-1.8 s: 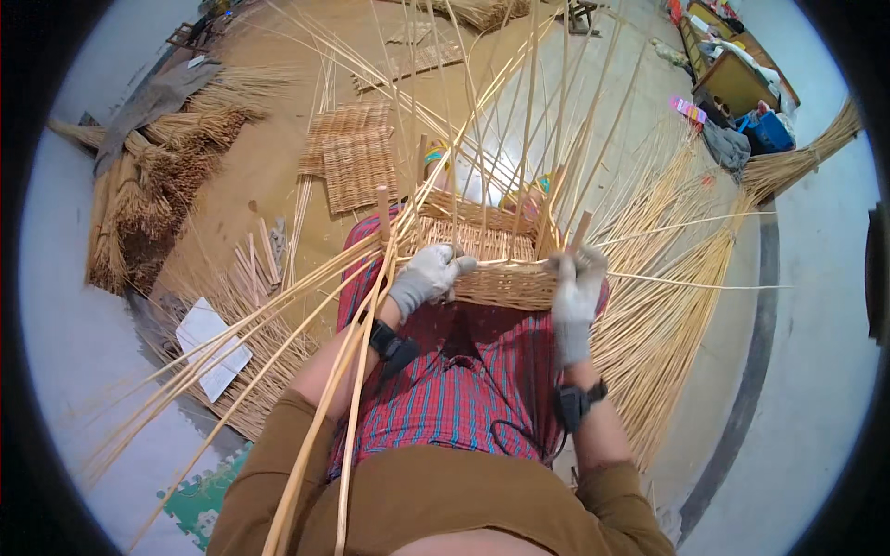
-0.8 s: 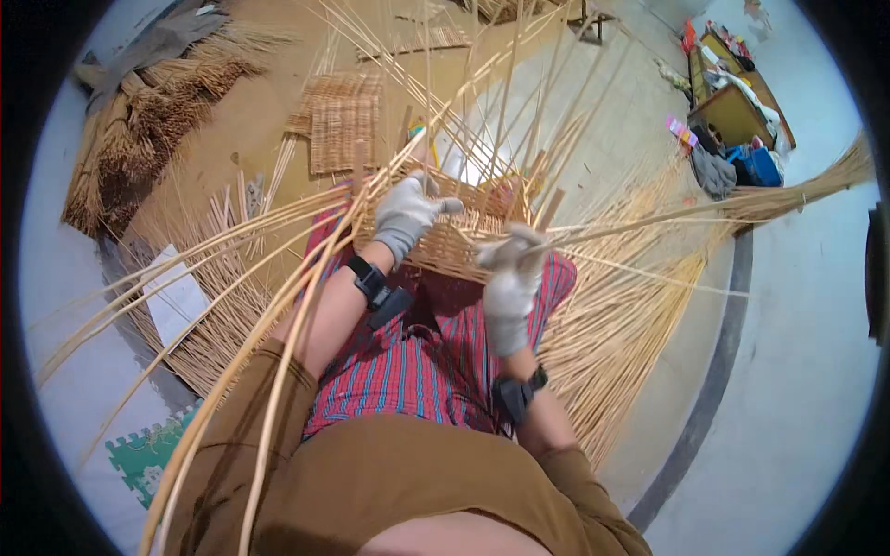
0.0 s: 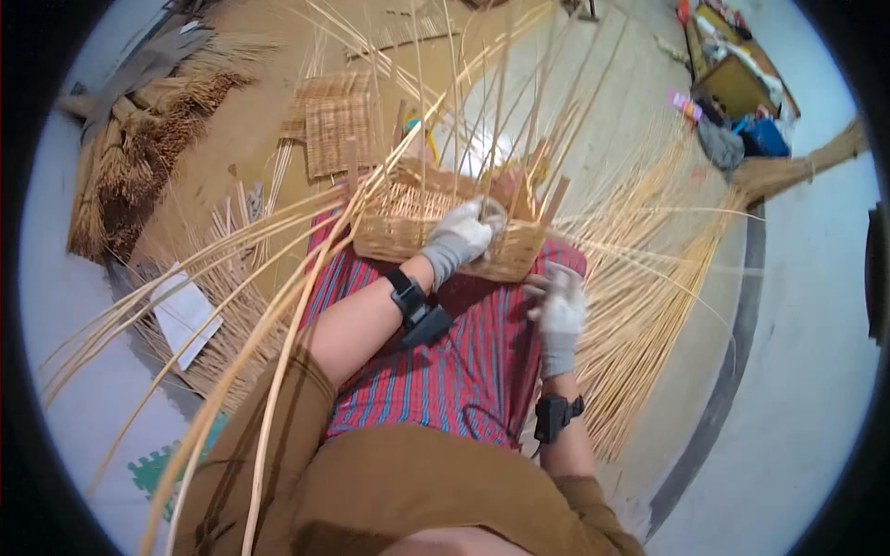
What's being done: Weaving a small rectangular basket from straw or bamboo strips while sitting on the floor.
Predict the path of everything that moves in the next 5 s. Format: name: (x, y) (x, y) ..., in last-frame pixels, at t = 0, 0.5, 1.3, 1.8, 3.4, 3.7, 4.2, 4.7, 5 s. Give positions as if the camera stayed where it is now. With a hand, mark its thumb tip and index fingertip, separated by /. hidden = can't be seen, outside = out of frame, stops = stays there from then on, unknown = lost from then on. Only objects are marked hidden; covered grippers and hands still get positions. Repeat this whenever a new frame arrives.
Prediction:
left hand: (498, 220)/(497, 216) (360, 237)/(352, 230) (300, 224)/(313, 212) (411, 217)/(412, 213) (461, 219)/(462, 211) (463, 211)/(452, 216) (486, 195)/(456, 177) (515, 218)/(503, 215) (520, 218)/(515, 200)
right hand: (558, 269)/(550, 258) (352, 319)/(336, 267) (448, 173)/(449, 157) (493, 201)/(499, 194) (541, 243)/(549, 238) (496, 135)/(494, 104) (540, 220)/(535, 216) (545, 141)/(544, 116) (626, 195)/(629, 187)

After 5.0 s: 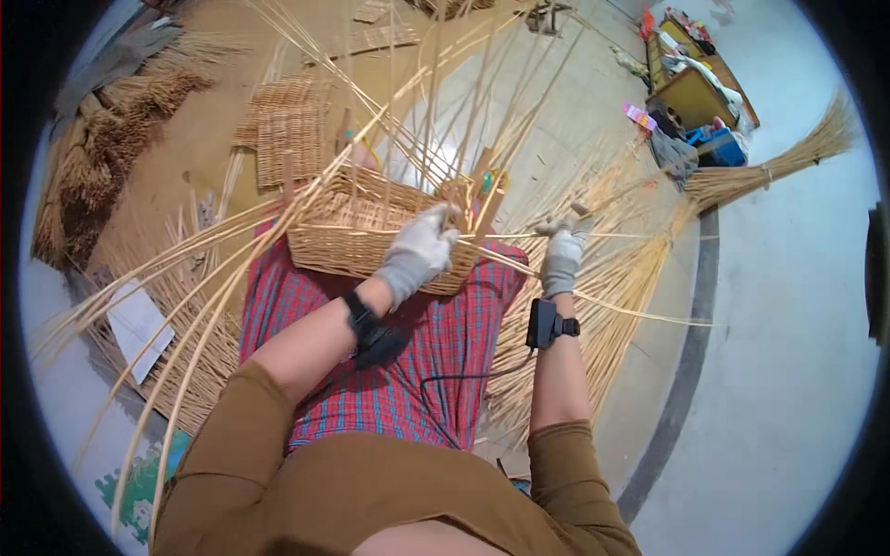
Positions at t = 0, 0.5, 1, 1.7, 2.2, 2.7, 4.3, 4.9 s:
left hand: (460, 229)/(456, 211) (459, 265)/(481, 225) (407, 182)/(414, 189) (284, 257)/(280, 246) (283, 276)/(275, 234) (251, 264)/(256, 243) (330, 230)/(318, 205) (381, 231)/(371, 221)
right hand: (571, 204)/(574, 197) (457, 264)/(487, 226) (448, 237)/(475, 225) (493, 226)/(514, 220) (228, 392)/(225, 369) (475, 212)/(426, 223) (393, 191)/(393, 185) (472, 249)/(478, 244)

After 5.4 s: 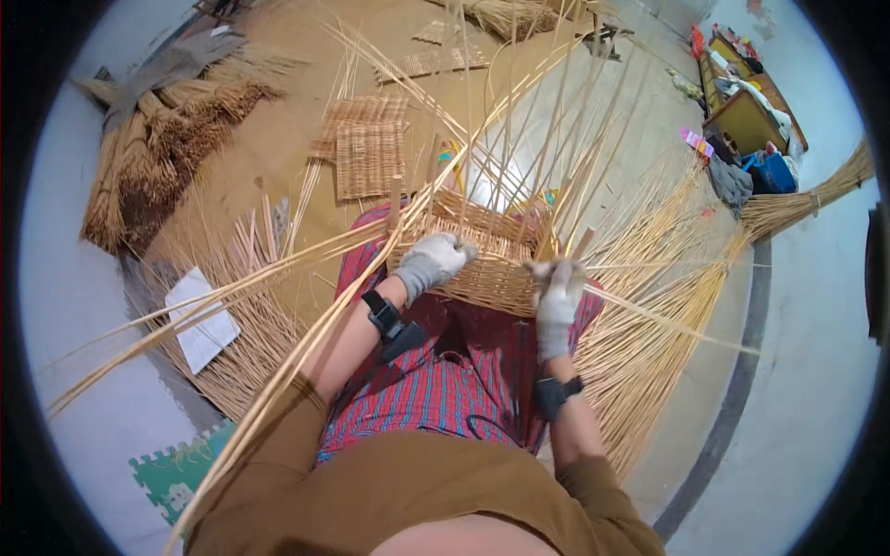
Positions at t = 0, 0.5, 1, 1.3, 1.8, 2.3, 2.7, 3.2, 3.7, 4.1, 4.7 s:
left hand: (472, 250)/(460, 255) (498, 225)/(480, 212) (526, 254)/(515, 259) (486, 280)/(492, 249) (391, 269)/(383, 235) (389, 271)/(378, 246) (389, 265)/(380, 241) (437, 260)/(435, 227) (444, 234)/(442, 238) (464, 236)/(444, 235) (503, 242)/(498, 239)
right hand: (559, 240)/(555, 231) (590, 277)/(592, 275) (608, 249)/(611, 235) (525, 277)/(516, 267) (421, 179)/(456, 181) (391, 136)/(430, 111) (456, 202)/(448, 195) (509, 256)/(512, 254) (469, 171)/(474, 132) (526, 254)/(523, 241) (529, 214)/(533, 200)

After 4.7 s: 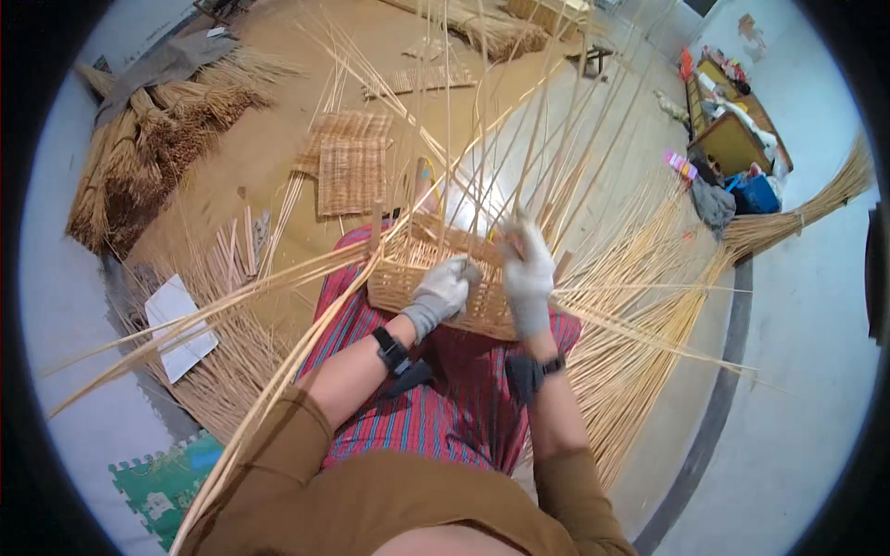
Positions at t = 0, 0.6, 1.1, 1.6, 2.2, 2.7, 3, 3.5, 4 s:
left hand: (480, 266)/(475, 263) (496, 273)/(482, 259) (524, 264)/(523, 260) (521, 290)/(518, 268) (388, 293)/(373, 268) (371, 300)/(363, 287) (369, 302)/(370, 264) (355, 299)/(349, 275) (415, 267)/(388, 225)
right hand: (506, 240)/(511, 226) (533, 284)/(518, 285) (594, 295)/(598, 295) (554, 302)/(580, 255) (535, 323)/(543, 286) (389, 377)/(367, 344) (321, 419)/(326, 400) (525, 271)/(500, 291) (493, 276)/(494, 269)

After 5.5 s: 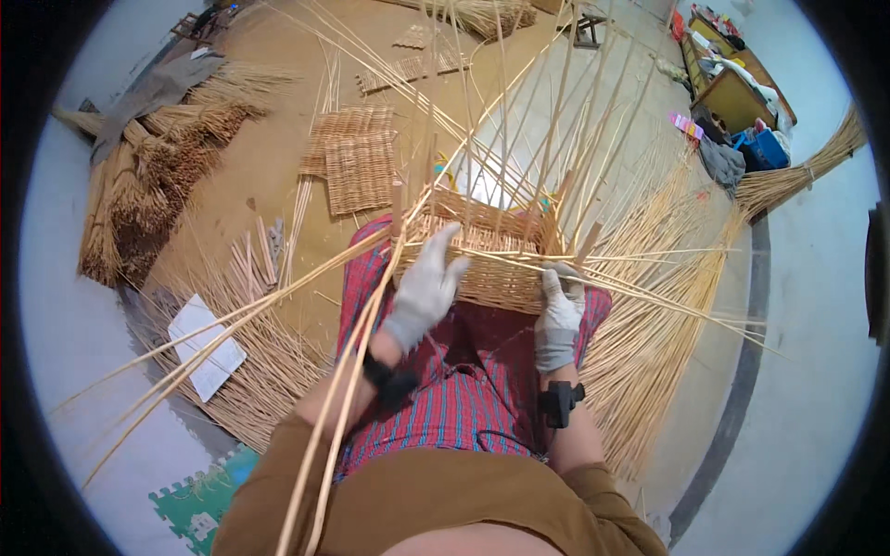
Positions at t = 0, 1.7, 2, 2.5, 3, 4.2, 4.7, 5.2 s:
left hand: (458, 264)/(458, 247) (521, 249)/(519, 244) (523, 239)/(512, 241) (415, 263)/(404, 250) (332, 263)/(357, 255) (450, 241)/(448, 241) (467, 233)/(452, 240) (498, 243)/(496, 236)
right hand: (551, 277)/(558, 270) (603, 268)/(605, 267) (583, 182)/(602, 148) (531, 273)/(532, 255) (351, 351)/(313, 335) (494, 199)/(494, 173) (544, 259)/(546, 245) (555, 244)/(564, 231)

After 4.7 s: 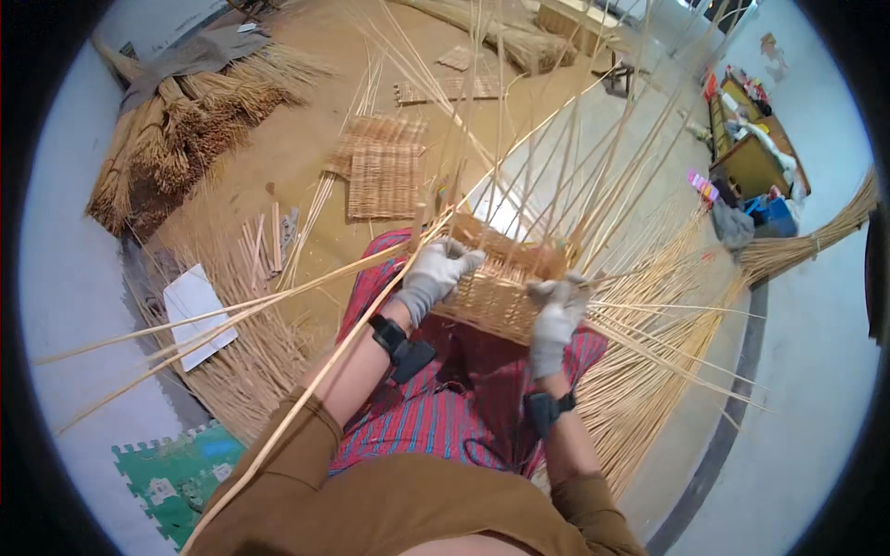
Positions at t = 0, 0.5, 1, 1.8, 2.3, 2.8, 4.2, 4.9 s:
left hand: (481, 258)/(465, 262) (508, 273)/(507, 266) (526, 265)/(514, 254) (554, 280)/(546, 270) (558, 304)/(553, 257) (622, 260)/(631, 230) (417, 225)/(433, 214) (445, 259)/(440, 238)
right hand: (550, 295)/(555, 282) (562, 282)/(573, 271) (580, 295)/(578, 286) (632, 228)/(631, 213) (525, 305)/(534, 273) (569, 291)/(588, 290) (550, 287)/(521, 309) (475, 177)/(485, 148)

